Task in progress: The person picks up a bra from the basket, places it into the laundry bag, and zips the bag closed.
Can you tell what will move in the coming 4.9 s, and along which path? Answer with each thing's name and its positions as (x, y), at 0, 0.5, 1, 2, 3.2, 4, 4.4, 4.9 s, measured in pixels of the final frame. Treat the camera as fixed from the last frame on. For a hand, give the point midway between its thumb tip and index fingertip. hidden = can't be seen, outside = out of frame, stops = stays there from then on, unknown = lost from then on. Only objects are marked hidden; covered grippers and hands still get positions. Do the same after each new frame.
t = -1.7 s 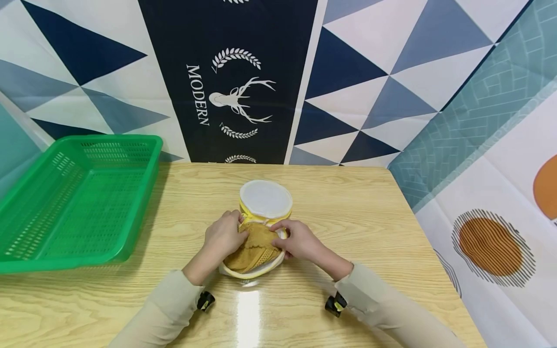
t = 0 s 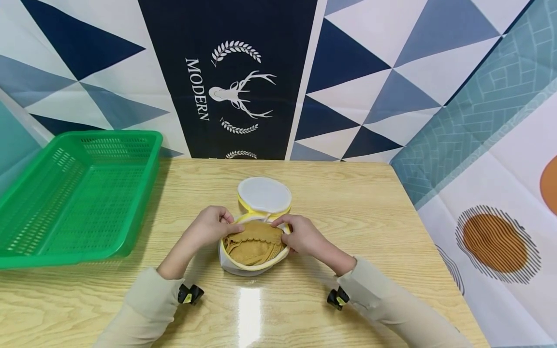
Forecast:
left hand: (247, 229) (251, 232) (255, 222) (258, 225) (256, 221) (263, 226) (265, 231) (263, 232)
right hand: (286, 232) (279, 229) (272, 231) (271, 237) (281, 236) (279, 232) stops

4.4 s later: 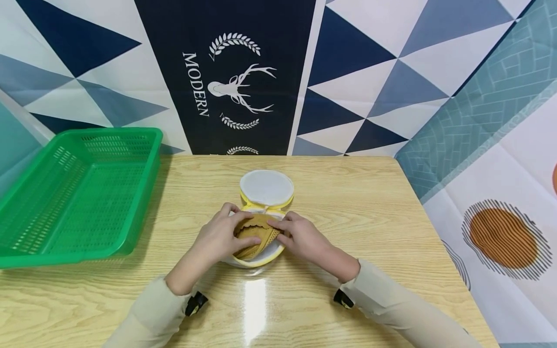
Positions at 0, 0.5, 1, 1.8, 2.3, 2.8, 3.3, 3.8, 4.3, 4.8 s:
left hand: (267, 228) (264, 230) (253, 219) (256, 223) (257, 225) (265, 227) (263, 229) (253, 235) (244, 223) (246, 226)
right hand: (280, 229) (280, 230) (285, 230) (288, 230) (279, 227) (283, 229) (278, 223) (275, 228) (276, 229) (289, 216)

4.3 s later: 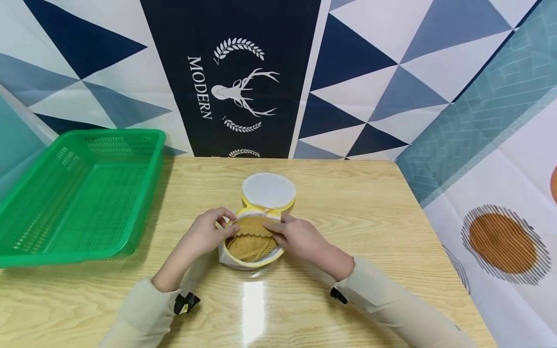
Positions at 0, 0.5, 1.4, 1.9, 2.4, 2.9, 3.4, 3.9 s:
left hand: (246, 224) (248, 228) (246, 222) (242, 216) (241, 212) (237, 206) (236, 199) (240, 195)
right hand: (277, 231) (290, 219) (294, 221) (294, 216) (294, 213) (298, 207) (300, 202) (300, 198)

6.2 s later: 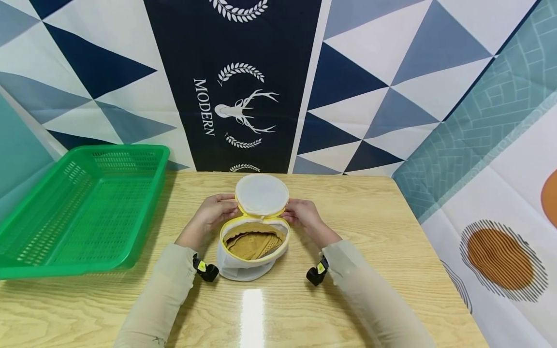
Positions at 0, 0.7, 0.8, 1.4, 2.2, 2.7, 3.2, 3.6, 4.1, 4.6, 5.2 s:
white mesh laundry bag with yellow trim: (256, 228) (255, 227) (255, 227) (256, 225) (255, 222) (256, 222) (255, 223) (255, 223) (254, 228) (253, 231) (252, 239)
left hand: (245, 200) (244, 198) (244, 198) (245, 197) (242, 197) (241, 199) (240, 201) (238, 203) (236, 205) (234, 206) (233, 209)
right hand: (293, 203) (296, 201) (296, 201) (297, 198) (298, 199) (299, 200) (299, 202) (299, 204) (299, 210) (299, 214) (295, 220)

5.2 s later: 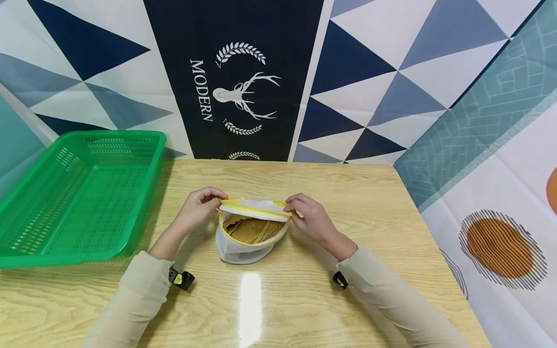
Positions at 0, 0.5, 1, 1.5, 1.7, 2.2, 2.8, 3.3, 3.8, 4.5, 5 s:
left hand: (232, 199) (233, 197) (236, 204) (237, 210) (238, 211) (238, 214) (238, 211) (240, 210) (240, 209) (262, 192) (262, 192)
right hand: (297, 210) (294, 214) (293, 211) (291, 209) (292, 212) (293, 210) (296, 209) (272, 195) (265, 199) stops

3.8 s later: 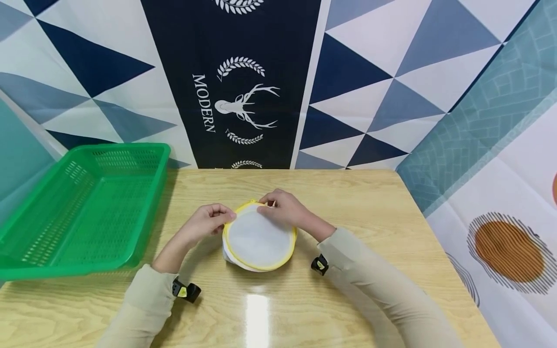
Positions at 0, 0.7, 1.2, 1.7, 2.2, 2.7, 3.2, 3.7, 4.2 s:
left hand: (243, 217) (264, 199) (264, 199) (263, 200) (264, 200) (264, 198) stops

